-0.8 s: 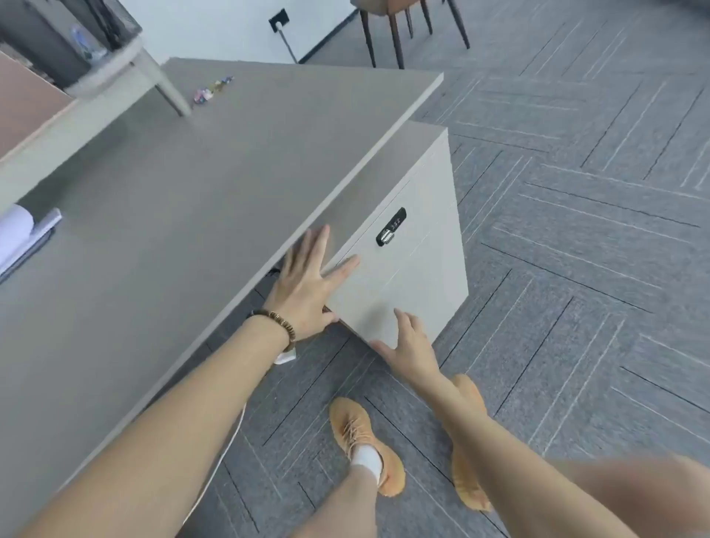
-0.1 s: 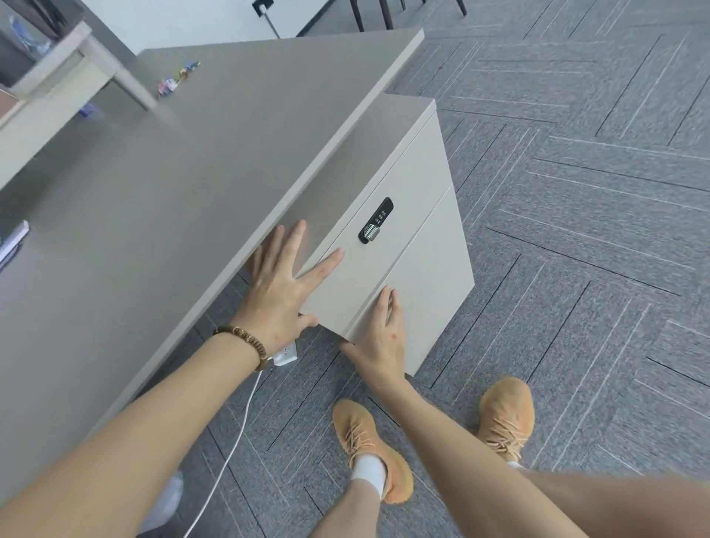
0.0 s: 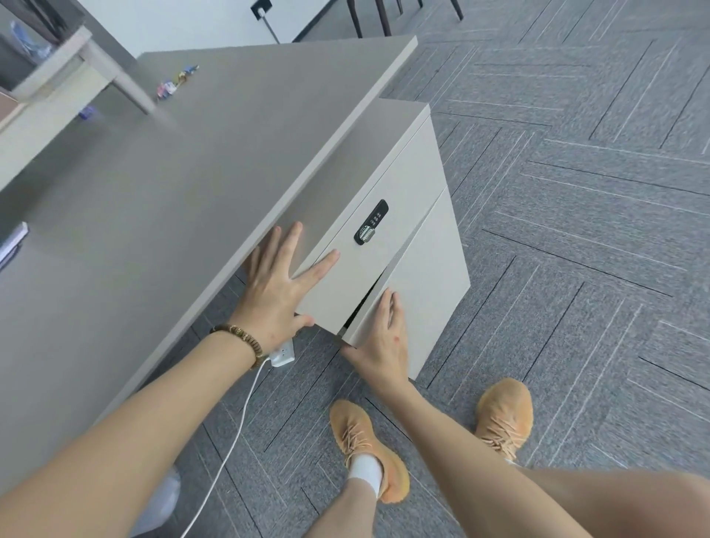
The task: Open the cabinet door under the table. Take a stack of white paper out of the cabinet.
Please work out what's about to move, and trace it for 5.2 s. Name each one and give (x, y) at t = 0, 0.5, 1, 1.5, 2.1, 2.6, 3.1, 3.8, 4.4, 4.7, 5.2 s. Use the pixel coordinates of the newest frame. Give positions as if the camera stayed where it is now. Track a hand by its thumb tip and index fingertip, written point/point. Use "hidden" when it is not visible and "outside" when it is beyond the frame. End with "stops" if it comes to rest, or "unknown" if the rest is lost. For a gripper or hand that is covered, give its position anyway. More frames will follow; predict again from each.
grey cabinet door: (419, 284) (464, 284) (516, 281) (523, 265) (544, 248) stops
stack of white paper: hidden (397, 307) (397, 307) (397, 307) (397, 307) (397, 307) (395, 300) (421, 312) (427, 323) (441, 331) (453, 344)
left hand: (310, 317)/(334, 246) (320, 322)/(332, 244) (364, 345)/(335, 253) (378, 341)/(333, 248) (379, 324)/(355, 274) (418, 328)/(402, 319) (415, 330)/(390, 333) (442, 343)/(410, 347) (433, 346)/(423, 352) (443, 350)/(424, 354) (453, 381)/(434, 377)
right hand: (340, 346)/(390, 291) (456, 377)/(462, 310) (615, 320)/(604, 293) (595, 285)/(646, 229) (527, 293)/(550, 237) (454, 309)/(466, 293) (431, 304)/(441, 290) (463, 313)/(468, 306) (462, 320)/(467, 319) (474, 330)/(478, 325) (510, 347)/(513, 338)

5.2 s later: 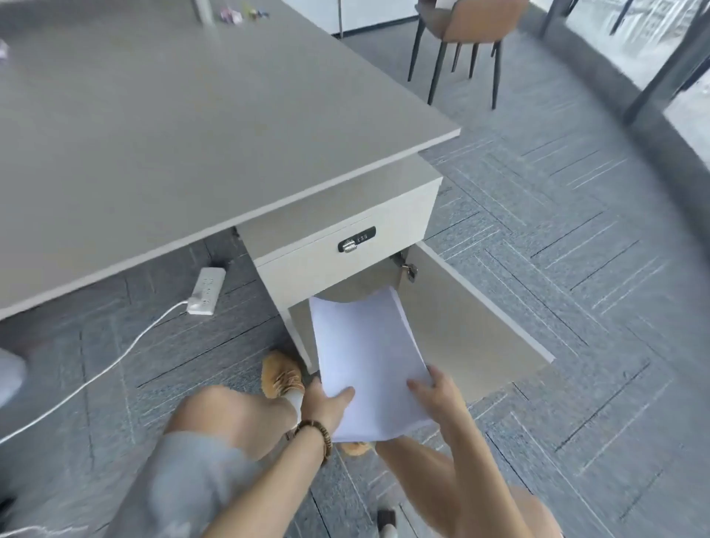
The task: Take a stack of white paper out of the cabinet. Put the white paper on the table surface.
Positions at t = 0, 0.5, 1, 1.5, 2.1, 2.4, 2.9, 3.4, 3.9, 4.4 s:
stack of white paper: (369, 364) (369, 451) outside outside outside outside outside outside (92, 25) (227, 74)
left hand: (356, 392)/(341, 383) (326, 487)/(314, 456) unknown
right hand: (409, 384)/(414, 379) (450, 527)/(475, 536) unknown

